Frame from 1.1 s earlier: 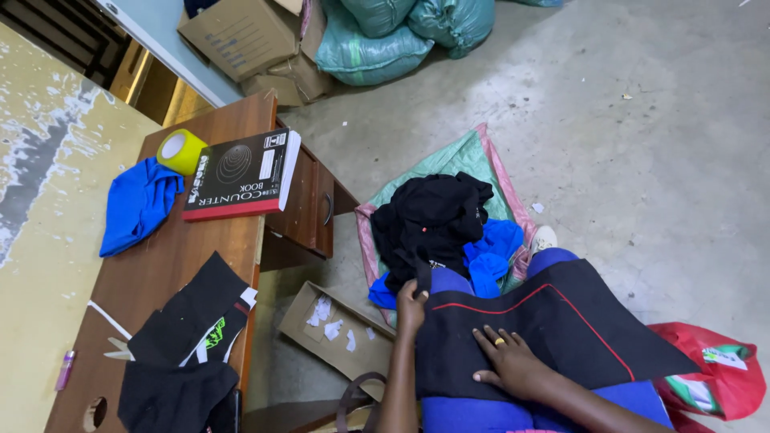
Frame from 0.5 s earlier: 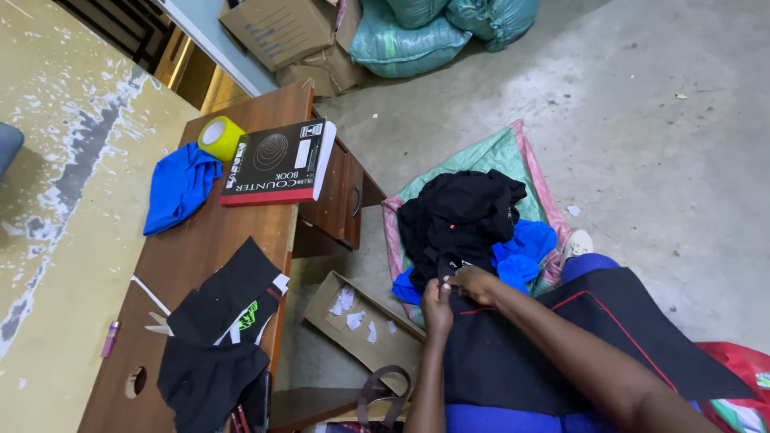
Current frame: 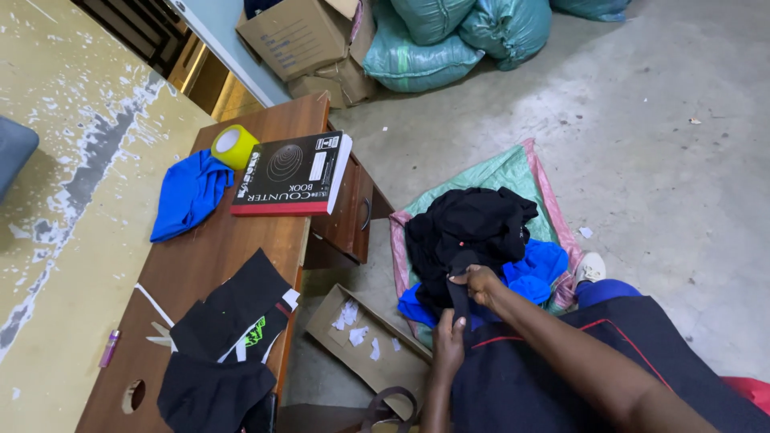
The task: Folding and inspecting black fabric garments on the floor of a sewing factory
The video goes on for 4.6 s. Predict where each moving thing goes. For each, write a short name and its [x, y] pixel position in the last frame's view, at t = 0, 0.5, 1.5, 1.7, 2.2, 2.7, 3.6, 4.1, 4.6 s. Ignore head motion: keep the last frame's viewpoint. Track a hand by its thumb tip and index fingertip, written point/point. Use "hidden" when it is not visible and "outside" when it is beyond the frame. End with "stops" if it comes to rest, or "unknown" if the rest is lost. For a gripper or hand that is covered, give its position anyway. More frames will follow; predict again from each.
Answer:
black apron with red piping: [587, 367] [590, 363] [594, 366] [585, 369] [565, 368] [564, 353] [574, 355] [577, 360] [575, 353]
left hand: [462, 320]/[462, 314] [471, 335]/[468, 329] [472, 329]/[467, 315] [470, 334]/[465, 324] [458, 326]/[461, 311] [433, 327]/[442, 315] [641, 403]/[649, 369] [596, 399]/[607, 383] [618, 398]/[612, 358]
right hand: [452, 279]/[454, 275] [477, 235]/[485, 229] [457, 289]/[450, 293] [467, 252]/[460, 245] [626, 218]/[601, 225] [732, 377]/[695, 357] [637, 390]/[641, 359] [599, 403]/[613, 359] [610, 392]/[609, 354]

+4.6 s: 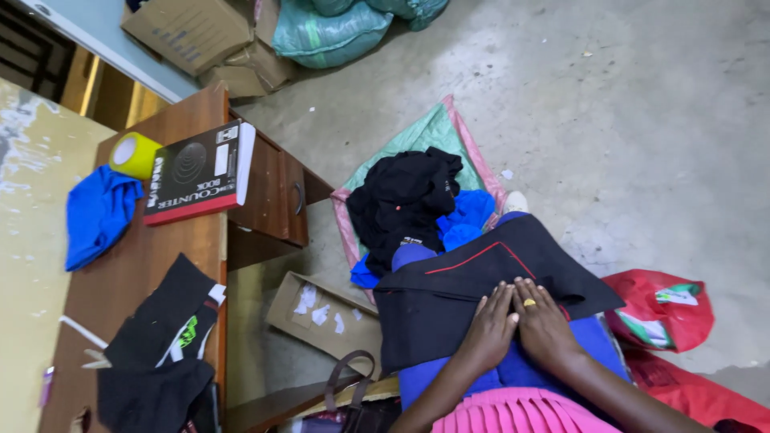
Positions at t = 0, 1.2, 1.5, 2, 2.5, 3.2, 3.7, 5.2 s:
black apron with red piping: [484, 292] [412, 299] [417, 316] [421, 313] [426, 324] [428, 312] [441, 331] [350, 332]
left hand: [515, 321]/[509, 289] [457, 350]/[451, 337] [435, 356]/[433, 343] [425, 365]/[430, 364] [397, 347]/[400, 339] [400, 336]/[398, 319] [399, 340]/[394, 324] [358, 377]/[345, 362]
right hand: [519, 319]/[514, 287] [406, 354]/[401, 331] [438, 289]/[448, 257] [445, 287]/[461, 265] [461, 315]/[479, 324] [446, 292]/[443, 288] [459, 288]/[456, 293] [462, 247]/[452, 259]

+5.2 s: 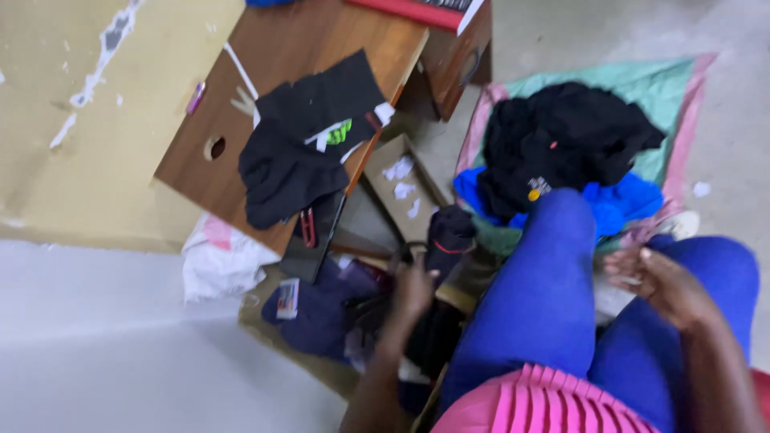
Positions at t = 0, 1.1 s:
black apron with red piping: [449, 241] [432, 254]
left hand: [431, 281]/[427, 261] [424, 263]/[428, 262]
right hand: [645, 251]/[614, 254] [613, 275]/[601, 274]

